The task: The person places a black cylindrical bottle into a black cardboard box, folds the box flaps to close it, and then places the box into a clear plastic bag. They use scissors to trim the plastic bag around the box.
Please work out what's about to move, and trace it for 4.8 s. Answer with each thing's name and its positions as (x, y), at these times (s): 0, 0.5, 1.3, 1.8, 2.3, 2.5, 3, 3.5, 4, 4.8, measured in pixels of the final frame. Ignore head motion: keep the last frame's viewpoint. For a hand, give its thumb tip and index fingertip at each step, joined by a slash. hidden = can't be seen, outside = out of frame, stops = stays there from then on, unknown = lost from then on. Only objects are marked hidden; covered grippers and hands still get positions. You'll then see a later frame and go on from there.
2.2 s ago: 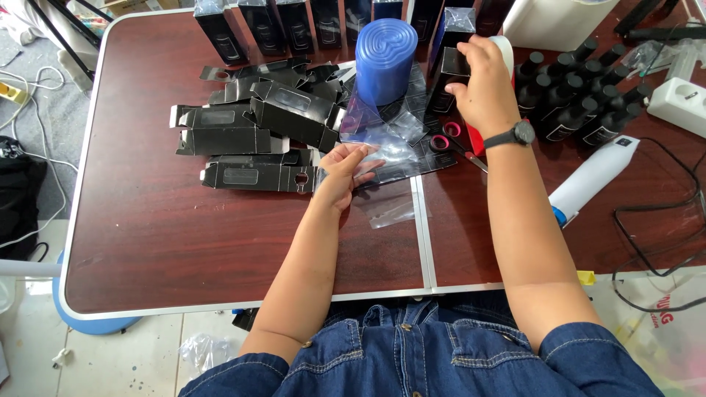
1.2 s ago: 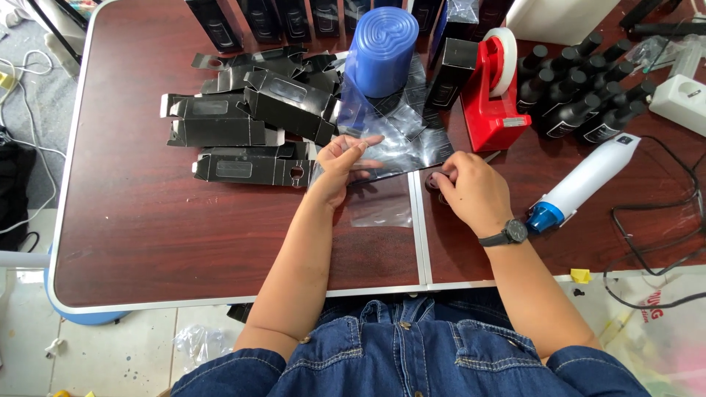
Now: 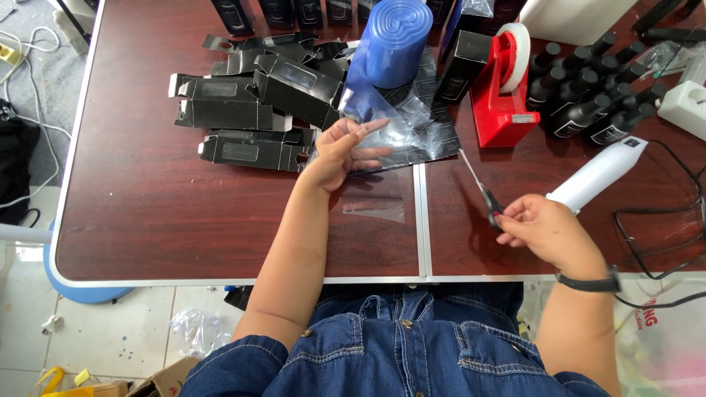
scissors with black and red handles: (485, 196) (438, 139) (424, 130) (420, 129) (417, 127) (418, 128) (420, 127) (419, 127) (419, 128) (402, 125)
clear plastic shrink-wrap sleeve: (371, 168) (365, 162) (354, 153) stops
left hand: (365, 129)/(359, 139) (361, 126)/(357, 126) (347, 122)/(343, 121) (348, 128)/(344, 125) (347, 130)/(344, 126) (348, 130)/(343, 126) (346, 131)/(343, 126) stops
right hand: (498, 218)/(504, 220) (447, 168)/(450, 145) (442, 155)/(438, 133) (438, 154)/(435, 131) (435, 154)/(431, 131) (433, 154)/(430, 131) (435, 150)/(433, 131) (434, 149)/(434, 131) (432, 149)/(431, 131) (423, 149)/(418, 128)

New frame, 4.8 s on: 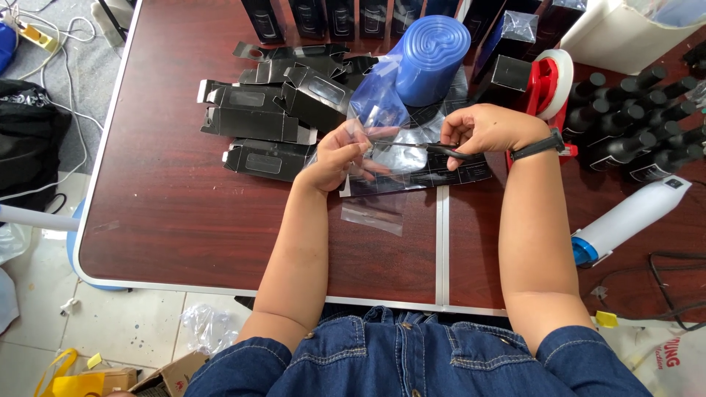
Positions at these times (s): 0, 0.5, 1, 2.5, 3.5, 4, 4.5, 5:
left hand: (367, 147)/(364, 144) (367, 148)/(364, 144) (367, 148)/(364, 145) (371, 145)/(363, 150) (380, 155)/(375, 155) stops

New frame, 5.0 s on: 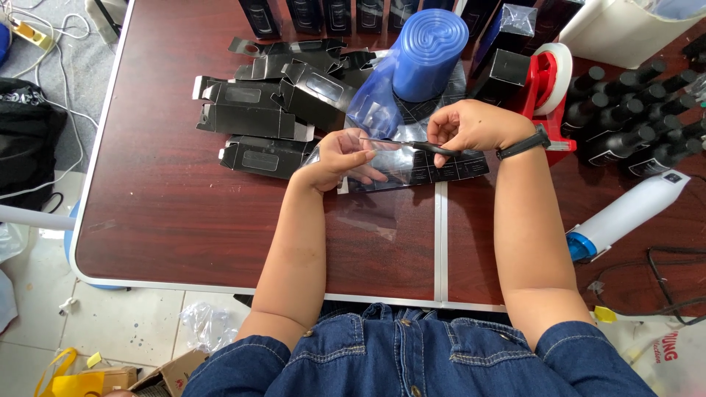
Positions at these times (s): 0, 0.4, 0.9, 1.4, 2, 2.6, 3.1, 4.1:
scissors with black and red handles: (413, 144) (409, 147) (407, 147) (409, 148) (409, 150) (406, 150) (405, 150) (442, 171)
left hand: (377, 155)/(373, 153) (379, 155)/(375, 155) (380, 155)/(374, 155) (380, 159)/(375, 156) (379, 158)/(374, 155) (384, 158)/(378, 156) (385, 162)/(379, 158) (360, 152)/(358, 155)
right hand: (434, 168)/(433, 148) (430, 171)/(428, 150) (428, 173)/(425, 152) (429, 173)/(428, 154) (429, 173)/(429, 154) (423, 175)/(421, 153) (421, 174)/(421, 154) (468, 178)/(462, 176)

